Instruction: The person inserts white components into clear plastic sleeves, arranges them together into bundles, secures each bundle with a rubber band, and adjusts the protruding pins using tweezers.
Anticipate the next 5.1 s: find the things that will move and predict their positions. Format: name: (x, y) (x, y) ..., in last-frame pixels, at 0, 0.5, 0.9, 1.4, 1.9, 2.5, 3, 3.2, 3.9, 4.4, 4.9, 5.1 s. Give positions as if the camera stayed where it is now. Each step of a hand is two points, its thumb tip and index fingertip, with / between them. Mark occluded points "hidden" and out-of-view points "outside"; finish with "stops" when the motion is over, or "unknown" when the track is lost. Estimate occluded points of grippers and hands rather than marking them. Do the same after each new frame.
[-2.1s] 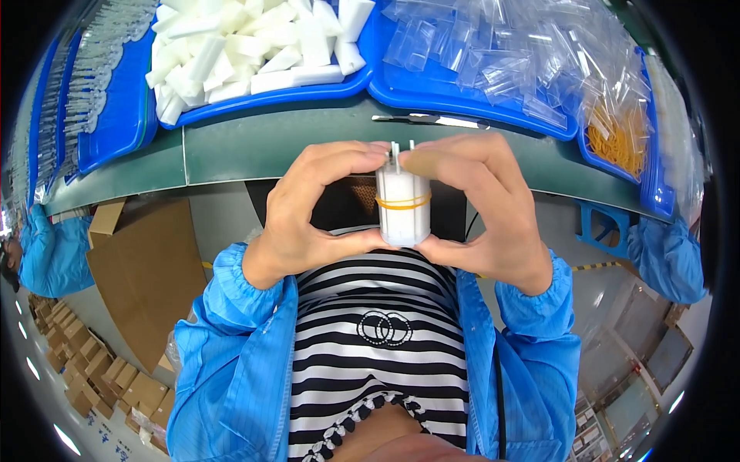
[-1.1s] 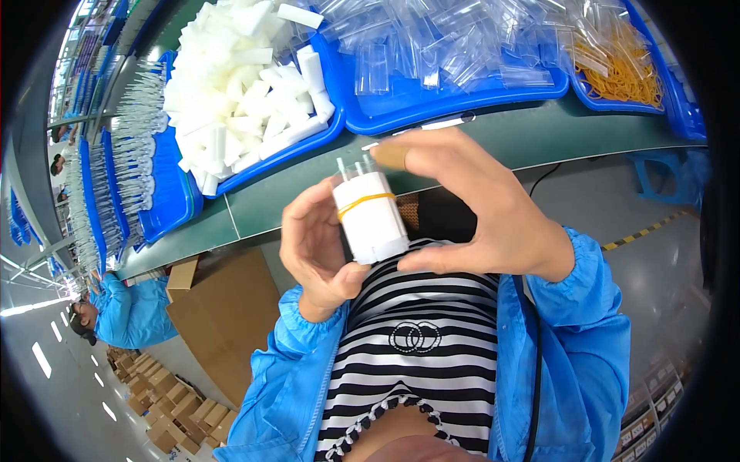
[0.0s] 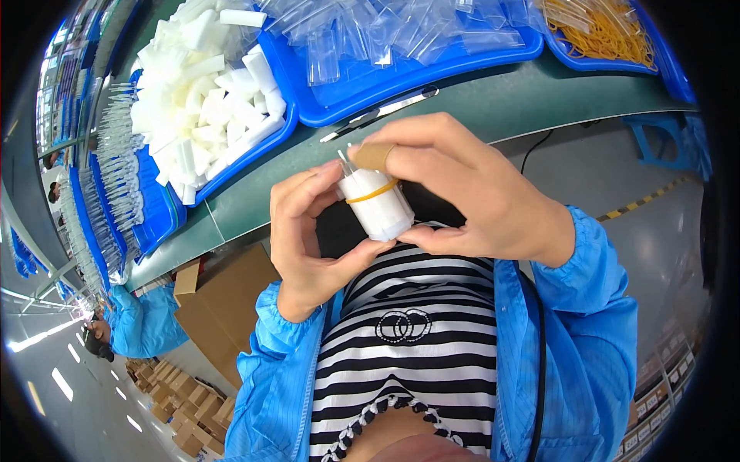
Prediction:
white bundle with yellow rubber band: (377, 201) (381, 206) (377, 209) (393, 193) (414, 207) hidden hidden hidden hidden hidden hidden hidden
white pronged plastic holder: hidden hidden hidden hidden hidden hidden hidden hidden hidden hidden (133, 211) (144, 201)
white foam wedge: hidden hidden hidden hidden hidden hidden hidden hidden hidden hidden (324, 64) (365, 83)
left hand: (393, 240)/(335, 164) (392, 244)/(338, 167) (388, 247)/(334, 167) (400, 232)/(365, 166) (418, 233)/(402, 173) (410, 219)/(410, 187) (398, 226)/(397, 194) (270, 204)/(257, 188) (143, 191)/(137, 187) (144, 197)/(136, 195) (138, 206)/(134, 207) (165, 213)/(151, 215)
right hand: (409, 226)/(374, 165) (411, 234)/(373, 167) (413, 239)/(377, 169) (398, 226)/(392, 148) (406, 236)/(401, 167) unknown

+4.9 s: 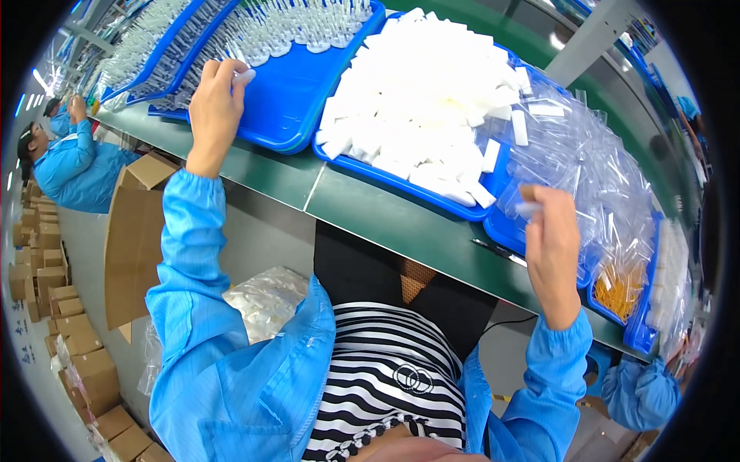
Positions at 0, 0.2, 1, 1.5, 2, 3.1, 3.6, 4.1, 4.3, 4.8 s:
white pronged plastic holder: (240, 72) (310, 93) (456, 254) (430, 242) (440, 243) (463, 273) (455, 268) (453, 267) (450, 265) (449, 258)
white foam wedge: (527, 209) (533, 240) (479, 256) (443, 244) (454, 244) (478, 281) (470, 273) (465, 275) (462, 273) hidden
white foam wedge: (481, 195) (481, 195) (481, 195) (481, 195) (500, 227) (494, 258) (506, 242) (498, 248) (492, 246) (457, 260)
left hand: (250, 74)/(245, 69) (304, 124)/(308, 113) (439, 273)/(458, 265) (412, 263)/(429, 259) (424, 262)/(440, 261) (440, 301)/(462, 297) (435, 293)/(457, 289) (433, 291)/(455, 288) (431, 289)/(454, 286) (429, 273)/(441, 266)
right hand: (540, 221)/(530, 195) (546, 242)/(541, 223) (492, 265)/(497, 247) (491, 202)/(503, 180) (507, 233)/(511, 219) (511, 246)/(509, 233) (527, 232)/(523, 220) (516, 241)/(515, 226) (512, 241)/(511, 228) (478, 259)/(477, 257)

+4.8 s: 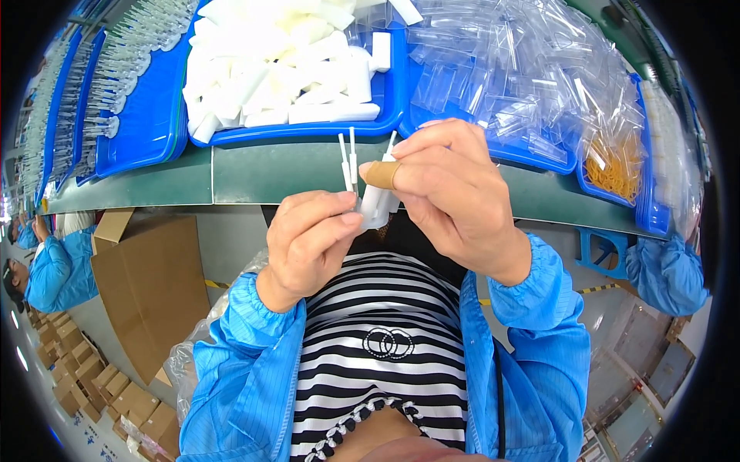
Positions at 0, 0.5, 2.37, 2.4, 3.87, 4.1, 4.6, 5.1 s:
white pronged plastic holder: (369, 196) (379, 202) (369, 200) (369, 201) (370, 198) (361, 196) (342, 189) (365, 200)
white foam wedge: hidden hidden (437, 156) (438, 154) (387, 199) hidden hidden hidden
white foam wedge: hidden hidden hidden hidden hidden hidden (361, 82) (394, 86)
left hand: (363, 217)/(358, 212) (358, 226)/(347, 210) (349, 226)/(332, 204) (349, 229)/(333, 207) (349, 226)/(333, 206) (351, 229)/(346, 219) (326, 223)/(304, 202) (346, 230)/(335, 215)
right hand: (407, 184)/(399, 184) (416, 188)/(409, 151) (458, 140)/(442, 122) (462, 137)/(446, 119) (429, 179)/(419, 163) (425, 111)/(423, 79) (364, 84)/(368, 62) (397, 82)/(384, 48)

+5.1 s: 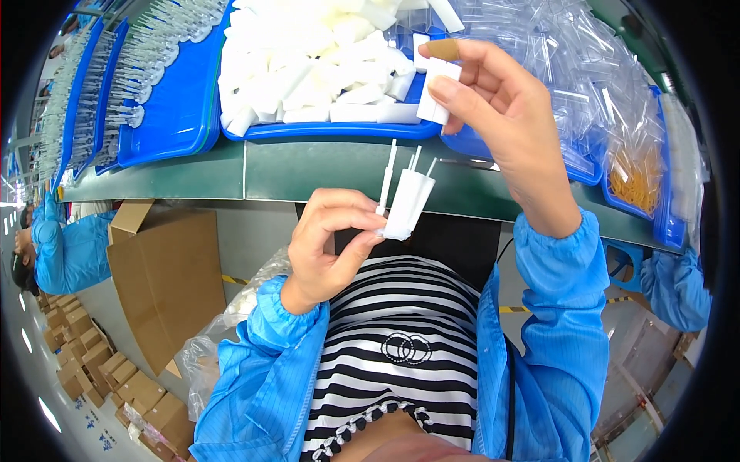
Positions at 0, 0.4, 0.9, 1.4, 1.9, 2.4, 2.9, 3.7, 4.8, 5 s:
white pronged plastic holder: (404, 202) (427, 211) (416, 199) (426, 212) (384, 190) (394, 196) (405, 203) (407, 195) (379, 181) (389, 181)
white foam wedge: (438, 91) (472, 114) (419, 187) hidden hidden hidden hidden hidden hidden hidden
white foam wedge: (398, 113) (398, 113) (398, 113) (398, 113) (399, 115) (423, 124) (427, 171) (412, 202) hidden hidden
white foam wedge: hidden hidden hidden hidden hidden hidden hidden hidden (405, 89) (420, 87)
left hand: (382, 231)/(374, 216) (408, 252)/(425, 246) (401, 234)/(421, 224) (407, 231)/(407, 218) (376, 225)/(393, 218) (388, 245)/(409, 227) (393, 258)/(419, 236) (388, 243)/(404, 223) (370, 219)/(385, 206) (376, 224)/(397, 205)
right hand: (443, 87)/(428, 52) (476, 115)/(459, 80) (455, 180)/(445, 170) (447, 195)/(443, 182) (405, 125)/(398, 98) (433, 134)/(416, 94) (447, 160)/(446, 141) (434, 198)/(424, 192) (411, 89)/(401, 75) (440, 99)/(427, 75)

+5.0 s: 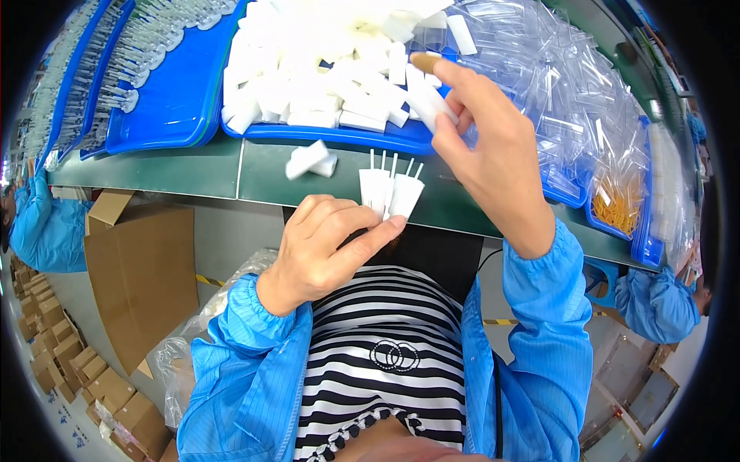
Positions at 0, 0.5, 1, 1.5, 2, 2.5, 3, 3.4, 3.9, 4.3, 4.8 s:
white pronged plastic holder: (388, 194) (406, 196) (415, 207) (418, 205) (445, 217) (446, 202) (444, 212) (436, 215) (440, 228) (382, 188) (246, 164)
white foam wedge: (430, 105) (468, 150) (439, 180) (424, 205) hidden hidden hidden hidden hidden hidden hidden
white foam wedge: (306, 159) (306, 159) (306, 159) (306, 159) (306, 159) (306, 159) (306, 159) (306, 159) (306, 159) (306, 159) (289, 175)
left hand: (371, 235)/(396, 219) (375, 227)/(404, 220) (383, 246)/(415, 234) (388, 244)/(418, 235) (411, 242)/(423, 227) (419, 233)/(416, 194) (423, 239)/(435, 210) (418, 238)/(427, 213) (428, 245)/(441, 223) (373, 219)/(359, 190) (255, 185)/(218, 169)
right hand: (447, 118)/(439, 95) (476, 149)/(489, 117) (458, 172)/(461, 155) (444, 210)/(442, 194) (454, 229)/(472, 215) (460, 223)/(484, 184) (445, 242)/(470, 222) (469, 237)/(493, 221) (450, 221)/(457, 199) (475, 184)/(473, 161) (323, 223)/(299, 183)

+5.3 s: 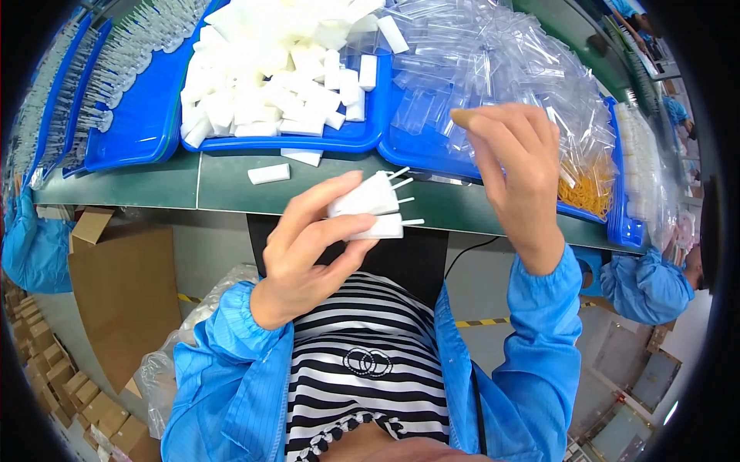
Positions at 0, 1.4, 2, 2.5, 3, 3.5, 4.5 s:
clear plastic sleeve: hidden (418, 184) (409, 195) (411, 196) (400, 193) (396, 184) (380, 220)
left hand: (364, 233)/(359, 211) (364, 217)/(352, 192) (371, 210)/(369, 188) (373, 223)/(368, 195) (369, 221)/(359, 187) (364, 246)/(349, 202) (354, 226)/(359, 197)
right hand: (468, 145)/(457, 124) (422, 189)/(437, 151) (417, 204)/(432, 173) (415, 199)/(421, 169) (411, 192)/(413, 166) (422, 203)/(433, 168) (424, 124)/(412, 111)

